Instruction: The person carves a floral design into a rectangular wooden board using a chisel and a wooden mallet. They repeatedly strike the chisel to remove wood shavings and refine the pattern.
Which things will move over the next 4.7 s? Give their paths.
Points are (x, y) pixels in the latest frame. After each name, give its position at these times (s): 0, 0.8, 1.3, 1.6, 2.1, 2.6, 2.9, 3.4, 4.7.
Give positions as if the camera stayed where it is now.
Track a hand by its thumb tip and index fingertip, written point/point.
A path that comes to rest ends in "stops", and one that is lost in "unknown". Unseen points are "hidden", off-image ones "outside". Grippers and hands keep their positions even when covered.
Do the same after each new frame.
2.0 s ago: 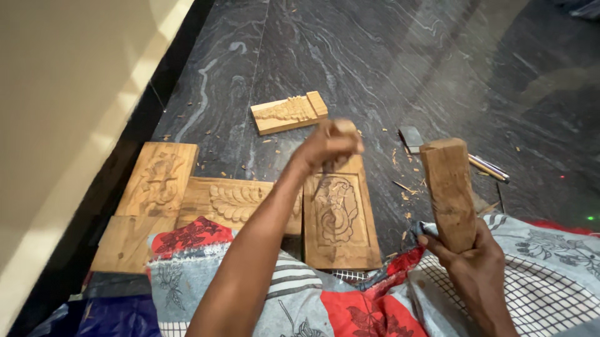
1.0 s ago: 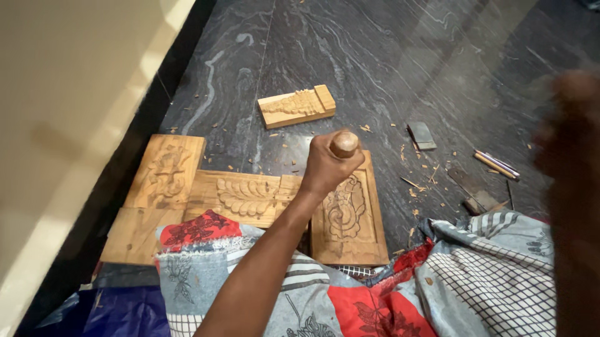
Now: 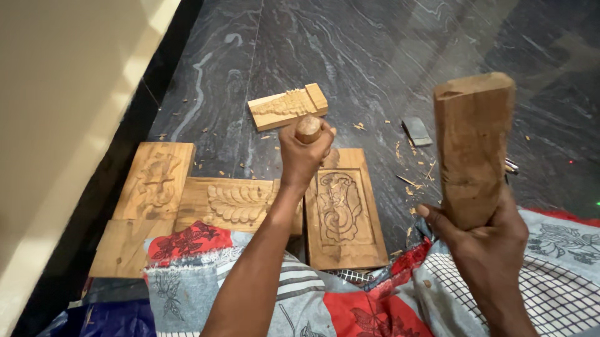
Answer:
wooden-handled chisel: (309, 136) (337, 130) (335, 125) (389, 173) (381, 171) (377, 171) (405, 180) (387, 186) (320, 172)
wooden block mallet: (472, 154) (520, 86) (472, 162) (522, 176) (509, 174) (477, 161) (486, 171) (486, 170) (454, 197)
left hand: (331, 129)/(329, 135) (358, 131)/(355, 128) (362, 121)/(351, 108) (422, 162)/(412, 157) (404, 166)/(398, 158) (399, 165)/(392, 149) (432, 172)/(426, 177) (414, 184)/(407, 174) (349, 172)/(343, 173)
right hand: (428, 208)/(461, 181) (437, 156)/(482, 137) (434, 209)/(465, 188) (468, 215)/(490, 219) (465, 216)/(491, 213) (430, 212)/(452, 198) (446, 215)/(470, 204) (449, 212)/(475, 193) (428, 245)/(450, 225)

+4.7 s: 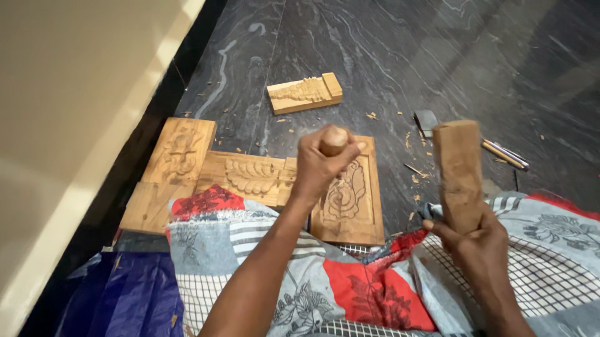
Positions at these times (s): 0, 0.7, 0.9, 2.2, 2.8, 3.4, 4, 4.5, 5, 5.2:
wooden-handled chisel: (333, 145) (339, 152) (362, 149) (343, 141) (351, 154) (343, 150) (343, 144) (335, 140) (339, 147) (341, 160)
wooden block mallet: (459, 178) (474, 190) (471, 189) (465, 193) (467, 190) (483, 78) (528, 86) (479, 97) (547, 91) (372, 142)
left hand: (360, 146)/(354, 147) (366, 153)/(355, 158) (384, 145)/(379, 144) (362, 143)/(358, 146) (369, 158)/(366, 159) (361, 154)/(358, 153) (363, 147)/(361, 149) (355, 143)/(352, 147) (357, 151)/(354, 152) (361, 162)/(357, 160)
right hand: (431, 221)/(453, 204) (437, 235)/(458, 225) (437, 235)/(457, 223) (432, 235)/(452, 221) (435, 233)/(455, 217) (430, 143)/(474, 110) (447, 149)/(509, 116) (446, 170)/(491, 149) (454, 142)/(478, 145) (414, 172)/(429, 143)

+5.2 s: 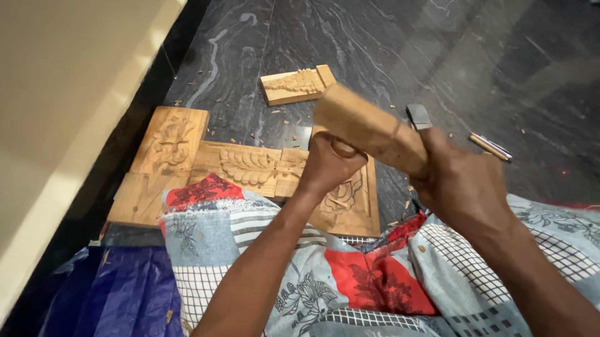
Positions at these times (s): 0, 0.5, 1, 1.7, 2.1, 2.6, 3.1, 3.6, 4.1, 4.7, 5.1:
wooden-handled chisel: (342, 150) (338, 142) (337, 146) (343, 169) (315, 108) (352, 120) (352, 126) (339, 112) (340, 121) (337, 115) (344, 130)
wooden block mallet: (375, 131) (518, 92) (478, 99) (411, 142) (455, 159) (449, 174) (450, 173) (536, 132) (530, 106) (521, 71) (508, 43)
left hand: (362, 152)/(359, 150) (358, 144)/(354, 149) (359, 148)/(355, 152) (362, 173)/(356, 169) (335, 86)/(331, 91) (380, 124)/(366, 128) (372, 128)/(365, 130) (357, 114)/(355, 114) (358, 127)/(357, 129) (355, 116)/(352, 120) (360, 135)/(356, 134)
right hand: (416, 161)/(432, 131) (460, 160)/(510, 137) (452, 173)/(491, 145) (418, 193)/(437, 157) (426, 205)/(454, 188) (423, 215)/(444, 199) (427, 218)/(447, 198) (469, 185)/(489, 183) (438, 116)/(463, 97) (449, 148)/(473, 129) (424, 117)/(447, 88)

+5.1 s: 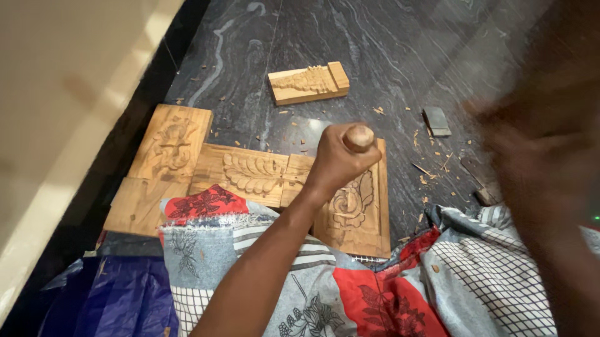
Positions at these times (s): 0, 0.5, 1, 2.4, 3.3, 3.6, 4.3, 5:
wooden-handled chisel: (357, 142) (341, 109) (355, 137) (355, 132) (357, 154) (321, 108) (360, 143) (361, 138)
wooden block mallet: (561, 61) (569, 134) (555, 146) (575, 77) (405, 136) (520, 169) (484, 170) (552, 54)
left hand: (375, 149)/(371, 147) (361, 112)/(361, 112) (373, 141)/(371, 139) (374, 136)/(369, 138) (374, 161)/(372, 156) (343, 88)/(342, 93) (379, 142)/(378, 143) (377, 139)/(372, 139)
right hand: (451, 137)/(481, 107) (487, 194)/(543, 175) (478, 195)/(528, 176) (475, 134)/(508, 115) (440, 191)/(455, 154) (462, 206)/(501, 191) (449, 209)/(479, 191) (467, 113)/(486, 108)

